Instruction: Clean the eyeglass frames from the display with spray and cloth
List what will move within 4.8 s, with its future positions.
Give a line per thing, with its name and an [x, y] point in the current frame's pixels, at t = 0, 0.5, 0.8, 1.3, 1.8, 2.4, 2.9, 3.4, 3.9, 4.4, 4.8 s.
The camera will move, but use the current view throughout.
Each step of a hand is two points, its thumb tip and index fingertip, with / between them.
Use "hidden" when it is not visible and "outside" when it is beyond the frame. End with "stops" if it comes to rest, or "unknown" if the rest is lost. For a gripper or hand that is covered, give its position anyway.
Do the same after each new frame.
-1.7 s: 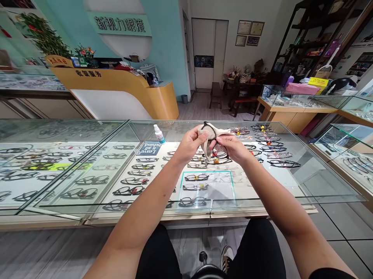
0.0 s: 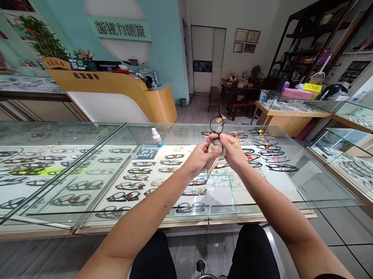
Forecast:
black round eyeglasses with yellow tag: [216, 135] [218, 133] [214, 135] [210, 132] [205, 129] [208, 130] [213, 134] [214, 136] stops
cream cleaning cloth: [213, 157] [213, 152] [212, 151] [209, 148] [203, 146] [204, 144] [206, 145] [205, 145] [205, 146] [206, 151] [208, 150]
left hand: [225, 152]/[219, 145] [224, 147]/[222, 146] [224, 150]/[219, 143] [211, 137]/[206, 148] [205, 132]/[202, 143] [215, 141]/[209, 142] [217, 143]/[208, 146] [217, 142]/[205, 149] [216, 140]/[205, 149] [215, 141]/[213, 147] [215, 141]/[213, 145]
right hand: [219, 134]/[209, 139] [221, 133]/[210, 138] [218, 136]/[207, 143] [221, 136]/[220, 138] [217, 135]/[225, 148] [215, 138]/[216, 141] [214, 139]/[215, 142] [213, 139]/[216, 144] [212, 141]/[216, 144] [216, 137]/[213, 142] [214, 139]/[211, 145]

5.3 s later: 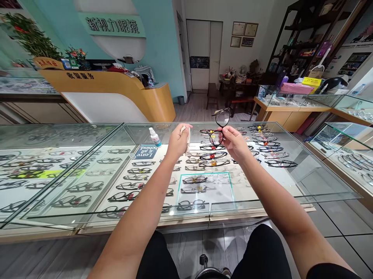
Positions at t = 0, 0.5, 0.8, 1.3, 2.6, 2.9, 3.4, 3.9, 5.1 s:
black round eyeglasses with yellow tag: [220, 128] [216, 132] [212, 136] [214, 138] [206, 129] [207, 129] [205, 70] [207, 74] [208, 69]
cream cleaning cloth: [185, 136] [176, 146] [167, 154] [167, 154] [167, 154] [167, 154] [167, 154] hidden hidden
left hand: [190, 125]/[192, 130] [197, 134]/[187, 118] [213, 143]/[206, 123] [212, 141]/[203, 130] [205, 135]/[191, 124] [205, 135]/[193, 123] [205, 90]/[178, 60] [206, 95]/[184, 62] [202, 83]/[174, 55]
right hand: [222, 128]/[221, 133] [219, 130]/[219, 136] [214, 135]/[216, 143] [229, 123]/[229, 130] [214, 136]/[221, 125] [216, 135]/[223, 123] [217, 91]/[230, 71] [221, 91]/[235, 69] [228, 86]/[234, 66]

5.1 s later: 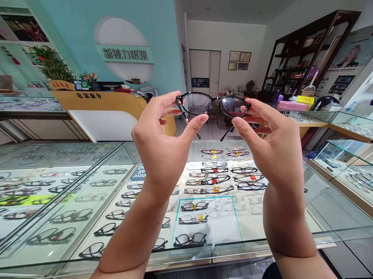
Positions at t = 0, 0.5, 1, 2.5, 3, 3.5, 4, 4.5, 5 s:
left hand: [209, 117]/[182, 94] [209, 117]/[183, 94] [210, 118]/[187, 94] [208, 116]/[189, 94] [209, 117]/[189, 95] [208, 117]/[190, 94] [211, 118]/[188, 93] [211, 123]/[187, 92] [211, 123]/[185, 94]

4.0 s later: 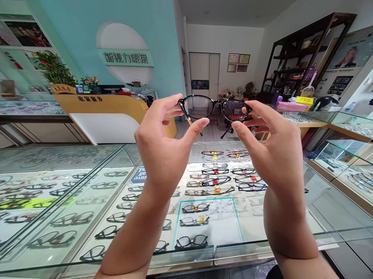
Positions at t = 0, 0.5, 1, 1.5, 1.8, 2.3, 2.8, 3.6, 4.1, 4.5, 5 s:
left hand: [211, 120]/[189, 96] [211, 125]/[188, 95] [211, 125]/[186, 97] [212, 121]/[184, 94] [213, 121]/[184, 93] [212, 120]/[184, 92] [209, 117]/[176, 88] [207, 117]/[175, 86] [207, 120]/[169, 85] [208, 128]/[171, 85] [206, 129]/[181, 91]
right hand: [236, 123]/[238, 105] [235, 124]/[239, 104] [235, 123]/[238, 104] [233, 123]/[236, 98] [231, 123]/[235, 98] [230, 122]/[235, 97] [245, 111]/[244, 91] [256, 105]/[246, 94] [257, 105]/[248, 101] [255, 105]/[248, 103] [256, 107]/[243, 100]

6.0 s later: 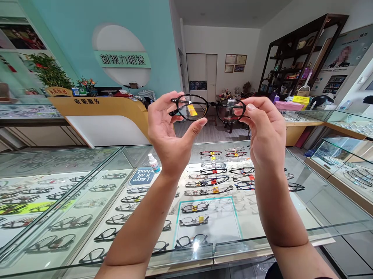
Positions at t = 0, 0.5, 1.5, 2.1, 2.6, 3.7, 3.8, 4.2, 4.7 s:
black round eyeglasses with yellow tag: [212, 109] [210, 109] [213, 127] [204, 112] [219, 126] [245, 164] [244, 165] [242, 167] [242, 164]
left hand: [211, 129]/[177, 92] [206, 127]/[173, 93] [213, 135]/[200, 97] [214, 119]/[207, 124] [219, 129]/[216, 132] [241, 158]/[240, 159] [241, 159]/[240, 159] [240, 161]/[239, 161] [238, 157]/[237, 155]
right hand: [247, 106]/[238, 105] [237, 106]/[229, 107] [214, 126]/[212, 132] [210, 125]/[204, 126] [219, 134]/[228, 128] [271, 147]/[269, 148] [271, 149]/[268, 149] [273, 151]/[272, 151] [270, 150]/[270, 151]

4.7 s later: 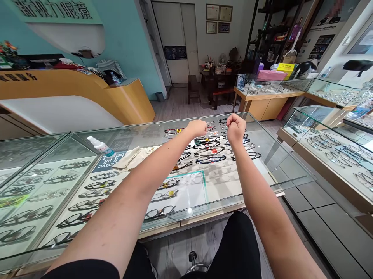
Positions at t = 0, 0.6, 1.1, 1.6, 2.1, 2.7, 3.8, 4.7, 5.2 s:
clear-framed eyeglasses: hidden [207, 120] [144, 133] [150, 140] [150, 142] [153, 140] [141, 137] [163, 137] [166, 132]
left hand: [204, 135]/[205, 133] [207, 121]/[204, 124] [141, 134]/[148, 135] [141, 141]/[150, 144] [145, 144]/[152, 146] [148, 143]/[154, 145] [140, 140]/[144, 140] [124, 139]/[108, 132] [115, 149]/[107, 146]
right hand: [229, 124]/[228, 126] [230, 121]/[233, 126] [195, 135]/[193, 138] [165, 148]/[163, 149] [154, 149]/[158, 150] [172, 135]/[173, 136] [176, 142]/[178, 131] [158, 148]/[154, 141] [162, 138]/[160, 138]

